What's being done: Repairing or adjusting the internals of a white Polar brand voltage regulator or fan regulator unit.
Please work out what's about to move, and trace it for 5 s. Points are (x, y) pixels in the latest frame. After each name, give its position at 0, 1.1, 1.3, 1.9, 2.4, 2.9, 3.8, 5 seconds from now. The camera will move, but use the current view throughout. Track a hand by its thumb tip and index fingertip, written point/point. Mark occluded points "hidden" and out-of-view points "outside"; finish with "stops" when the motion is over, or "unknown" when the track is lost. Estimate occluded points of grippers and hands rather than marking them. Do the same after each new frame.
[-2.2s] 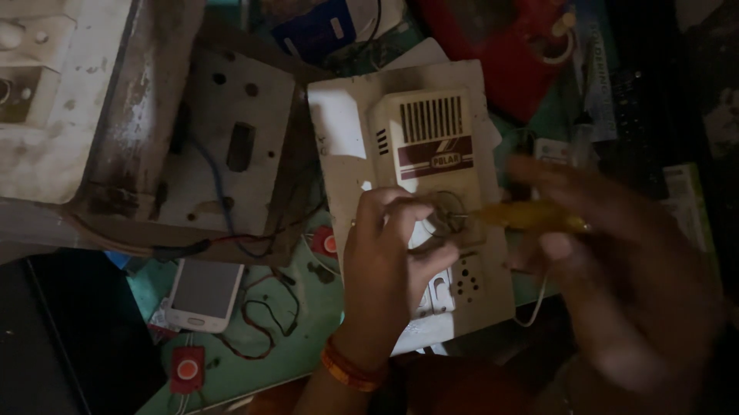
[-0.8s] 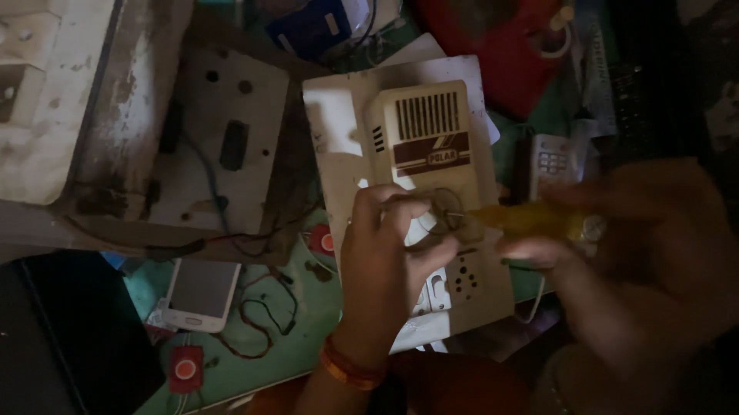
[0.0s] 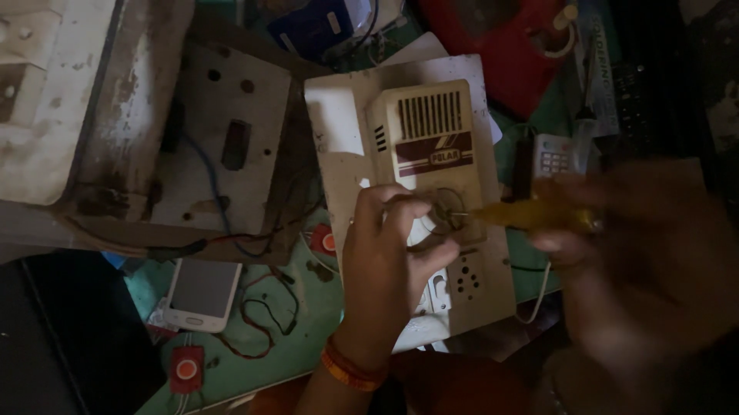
yellow tester screwdriver: (529, 216) (519, 211) (519, 215) (522, 223) (511, 198) (527, 217) (530, 213) (535, 203)
right hand: (549, 217)/(585, 177) (558, 230)/(558, 188) (563, 239)/(558, 200) (518, 230)/(573, 189) (529, 183)/(591, 145) (552, 219)/(579, 186) (582, 233)/(578, 180) (540, 205)/(599, 177)

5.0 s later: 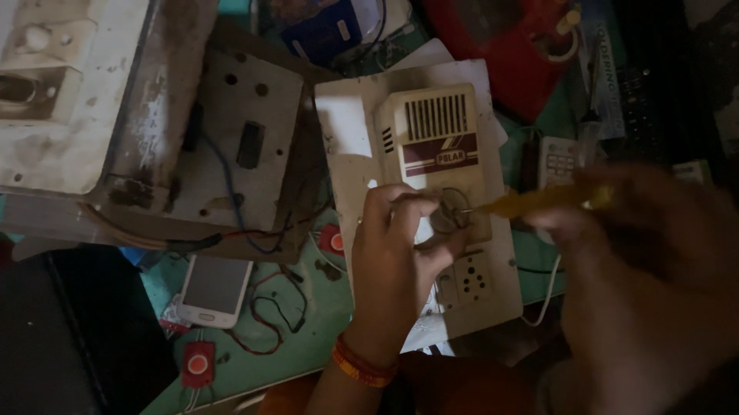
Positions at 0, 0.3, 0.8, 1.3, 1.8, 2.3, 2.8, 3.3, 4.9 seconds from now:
yellow tester screwdriver: (536, 202) (524, 222) (532, 221) (521, 221) (534, 199) (532, 214) (528, 219) (524, 222) (538, 222)
left hand: (466, 236)/(429, 208) (463, 238)/(426, 210) (468, 239)/(426, 207) (470, 239)/(428, 208) (468, 237)/(426, 209) (466, 236)/(428, 208) (471, 237)/(427, 206) (472, 235)/(425, 214) (442, 240)/(434, 203)
right hand: (540, 203)/(598, 176) (506, 244)/(553, 195) (572, 255)/(571, 177) (522, 226)/(560, 203) (517, 193)/(571, 178) (567, 231)/(569, 177) (544, 231)/(575, 196) (512, 225)/(561, 204) (559, 248)/(620, 259)

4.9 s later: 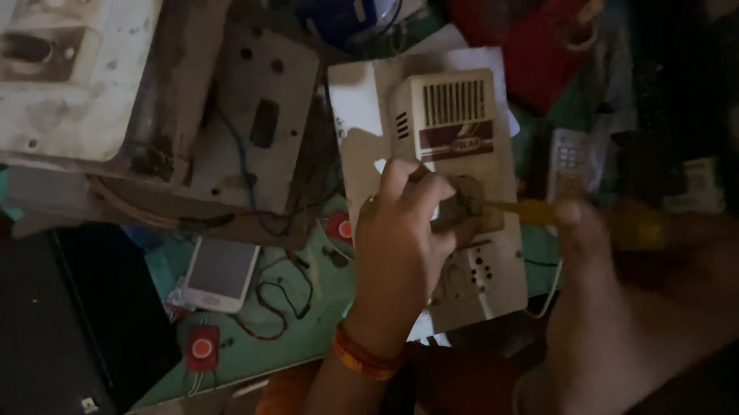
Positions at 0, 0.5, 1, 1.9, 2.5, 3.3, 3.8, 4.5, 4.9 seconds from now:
yellow tester screwdriver: (552, 214) hidden hidden hidden hidden (573, 226) (566, 229) (563, 234) (559, 234)
round regulator knob: (463, 198) (462, 194) (460, 196) (461, 200) (466, 206) (453, 206) stops
left hand: (450, 232)/(444, 195) (478, 224)/(453, 178) (480, 220)/(440, 194) (462, 252)/(408, 169) (467, 254)/(412, 167) (460, 231)/(443, 200) stops

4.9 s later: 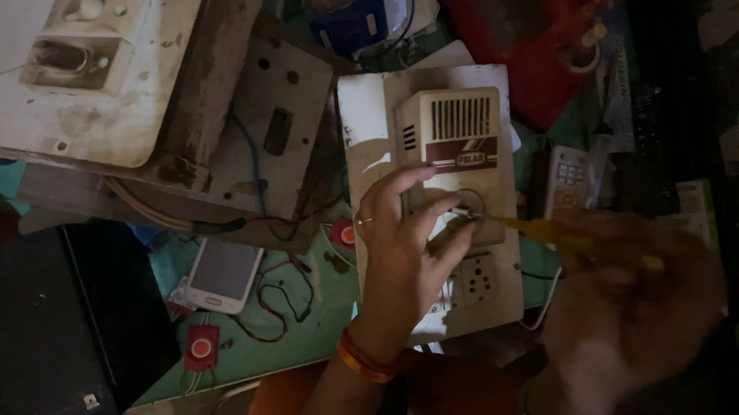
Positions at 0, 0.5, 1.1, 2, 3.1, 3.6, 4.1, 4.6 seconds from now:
yellow tester screwdriver: (570, 237) (560, 243) (556, 230) (558, 224) (561, 213) (562, 218) stops
left hand: (471, 232)/(454, 201) (471, 233)/(455, 200) (465, 235)/(452, 205) (478, 227)/(453, 205) (473, 231)/(452, 203) (471, 233)/(453, 201) (460, 231)/(457, 191) (455, 213)/(449, 199)
right hand: (619, 260)/(634, 242) (597, 263)/(610, 247) (598, 232)/(608, 214) (566, 216)/(594, 212) (588, 235)/(622, 205) (577, 235)/(622, 207) (567, 230)/(635, 191) (567, 237)/(610, 210)

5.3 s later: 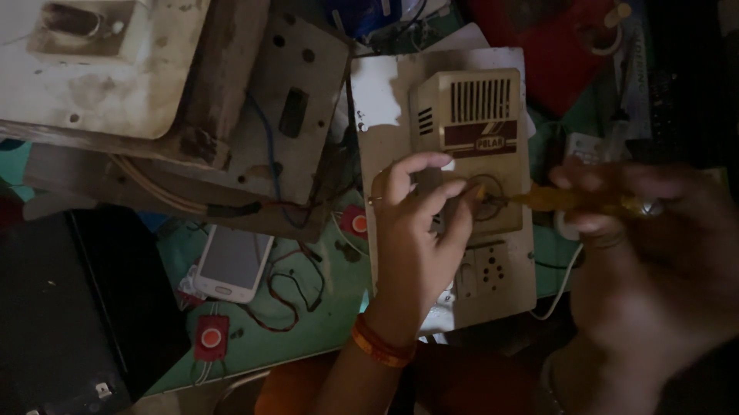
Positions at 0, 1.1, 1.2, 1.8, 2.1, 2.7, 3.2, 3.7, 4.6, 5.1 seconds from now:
yellow tester screwdriver: (580, 202) (621, 202) hidden hidden hidden hidden hidden hidden hidden hidden
left hand: (465, 204)/(460, 187) (463, 190)/(462, 173) (465, 189)/(462, 166) (499, 263)/(425, 132) (476, 246)/(415, 138) (462, 245)/(418, 141) (436, 219)/(420, 142) (472, 247)/(419, 143) stops
right hand: (578, 198)/(617, 180) (592, 257)/(616, 239) (604, 250)/(624, 236) (610, 175)/(624, 170) (478, 198)/(495, 181) (479, 200)/(497, 206) (472, 211)/(499, 187) (505, 222)/(488, 187) (510, 219)/(476, 188) (490, 209)/(480, 196)

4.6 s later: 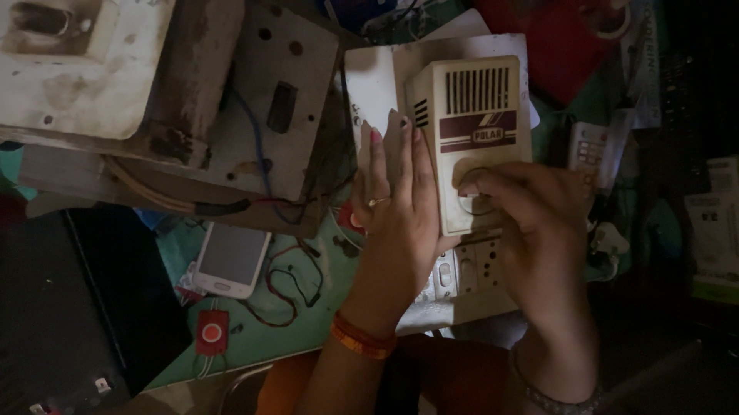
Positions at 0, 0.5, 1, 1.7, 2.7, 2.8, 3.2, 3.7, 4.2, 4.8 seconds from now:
left hand: (468, 240)/(415, 134) (466, 239)/(416, 134) (474, 244)/(415, 135) (477, 237)/(413, 131) (492, 257)/(410, 124) (492, 259)/(409, 123) (481, 251)/(421, 133) (454, 235)/(437, 184) (457, 225)/(420, 255) (449, 210)/(420, 237)
right hand: (509, 212)/(473, 181) (489, 202)/(478, 189) (535, 212)/(511, 166) (473, 223)/(511, 162) (550, 205)/(549, 169) (553, 209)/(549, 177) (553, 247)/(581, 202) (523, 253)/(534, 212) (531, 209)/(527, 187) (518, 198)/(520, 182)

